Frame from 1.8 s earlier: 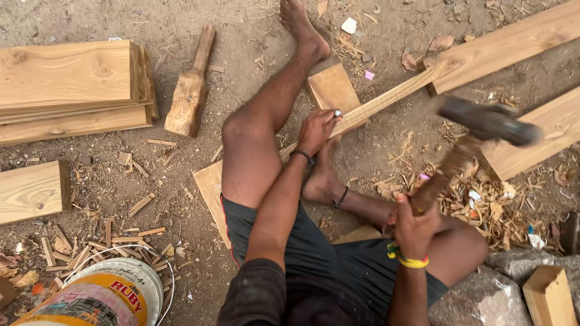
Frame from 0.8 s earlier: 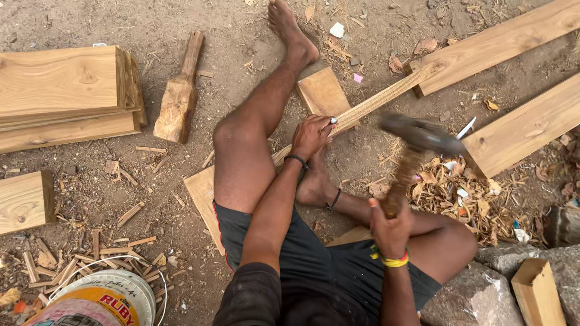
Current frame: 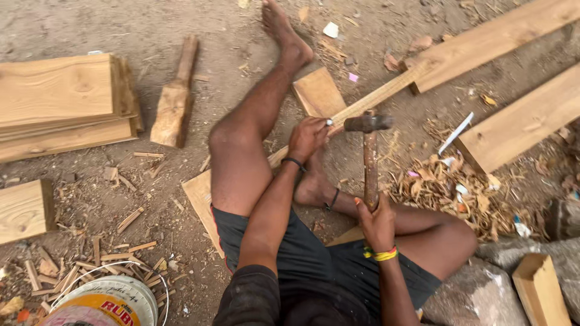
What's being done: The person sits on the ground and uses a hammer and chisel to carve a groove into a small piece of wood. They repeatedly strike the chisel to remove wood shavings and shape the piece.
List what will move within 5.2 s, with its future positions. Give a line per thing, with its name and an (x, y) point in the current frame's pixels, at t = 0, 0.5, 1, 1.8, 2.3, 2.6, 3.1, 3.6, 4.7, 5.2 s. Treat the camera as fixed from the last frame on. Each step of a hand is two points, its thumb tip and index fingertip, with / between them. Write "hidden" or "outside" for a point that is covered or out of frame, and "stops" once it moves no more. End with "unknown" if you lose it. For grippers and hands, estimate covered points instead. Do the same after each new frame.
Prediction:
hammer with wooden handle: (371, 158) (506, 215) (363, 161) (445, 175) (423, 147) (359, 152) (487, 189) (352, 162) (359, 176) (391, 174)
small metal chisel: (326, 124) (326, 128) (328, 130) (319, 123) (323, 124) (322, 120) (321, 130) (322, 130) (315, 126) (311, 124)
left hand: (326, 130)/(328, 125) (326, 132)/(327, 126) (327, 135)/(330, 127) (321, 127)/(321, 122) (322, 128)/(324, 121) (320, 128)/(321, 121) (321, 134)/(322, 129) (322, 134)/(323, 128) (314, 131)/(317, 124) (314, 128)/(313, 123)
right hand: (359, 201)/(370, 200) (424, 204)/(434, 200) (356, 201)/(365, 200) (397, 188)/(404, 187) (380, 163)/(385, 165) (351, 177)/(362, 177) (428, 185)/(433, 179) (343, 180)/(347, 184) (348, 193)/(351, 197) (361, 197)/(367, 200)

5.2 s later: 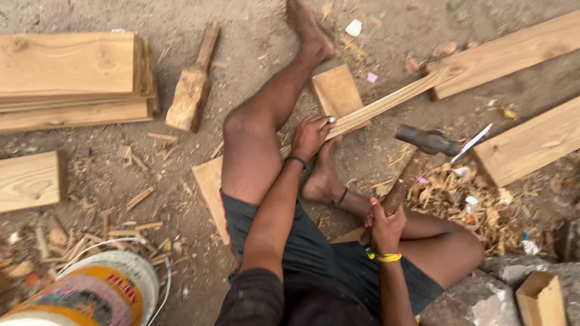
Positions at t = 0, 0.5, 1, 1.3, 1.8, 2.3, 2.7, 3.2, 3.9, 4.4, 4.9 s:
hammer with wooden handle: (406, 178) (458, 177) (509, 202) (362, 156) (514, 184) (368, 155) (444, 172) (364, 162) (403, 169) (506, 182) (392, 152)
right hand: (373, 199)/(379, 202) (405, 196)/(420, 190) (454, 185)/(476, 178) (365, 183)/(379, 178) (429, 185)/(447, 178) (362, 186)/(377, 186) (398, 193)/(411, 189) (365, 189)/(380, 189) (379, 196)/(386, 200) (420, 186)/(435, 181) (371, 185)/(380, 184)

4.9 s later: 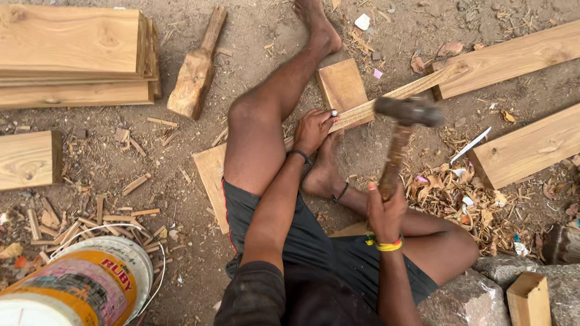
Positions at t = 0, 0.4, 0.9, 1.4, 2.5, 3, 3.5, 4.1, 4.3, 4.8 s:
hammer with wooden handle: (396, 152) (512, 209) (365, 155) (513, 216) (483, 156) (351, 149) (463, 155) (364, 155) (393, 155) (447, 171)
right hand: (373, 184)/(383, 184) (438, 196)/(450, 191) (357, 190)/(368, 190) (444, 201)/(458, 195) (426, 179)/(432, 176) (356, 180)/(367, 176) (407, 184)/(416, 181) (357, 188)/(367, 192) (371, 190)/(378, 193) (397, 192)/(409, 186)

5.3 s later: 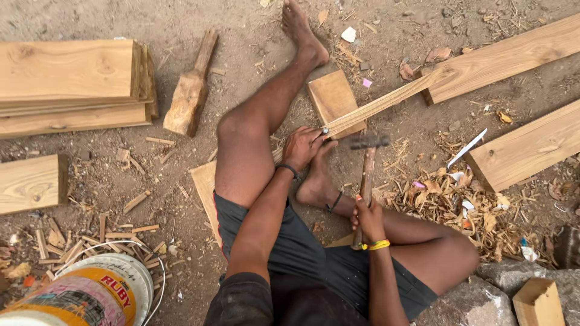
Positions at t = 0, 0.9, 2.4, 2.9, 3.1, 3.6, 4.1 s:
small metal chisel: (322, 133) (323, 127) (234, 145) (228, 141) (223, 136) (208, 136) (213, 143)
grooved wooden plank: (353, 118) (353, 118) (340, 117) stops
left hand: (322, 137)/(321, 130) (327, 131)/(324, 127) (241, 145)/(238, 145) (236, 140)/(235, 144) (230, 134)/(231, 136) (204, 133)/(211, 131) (209, 141)/(214, 137)
right hand: (358, 198)/(359, 205) (361, 183)/(358, 192) (350, 173)/(350, 184) (353, 172)/(353, 180) (353, 171)/(354, 177) (356, 171)/(357, 171) (358, 169)/(360, 172)

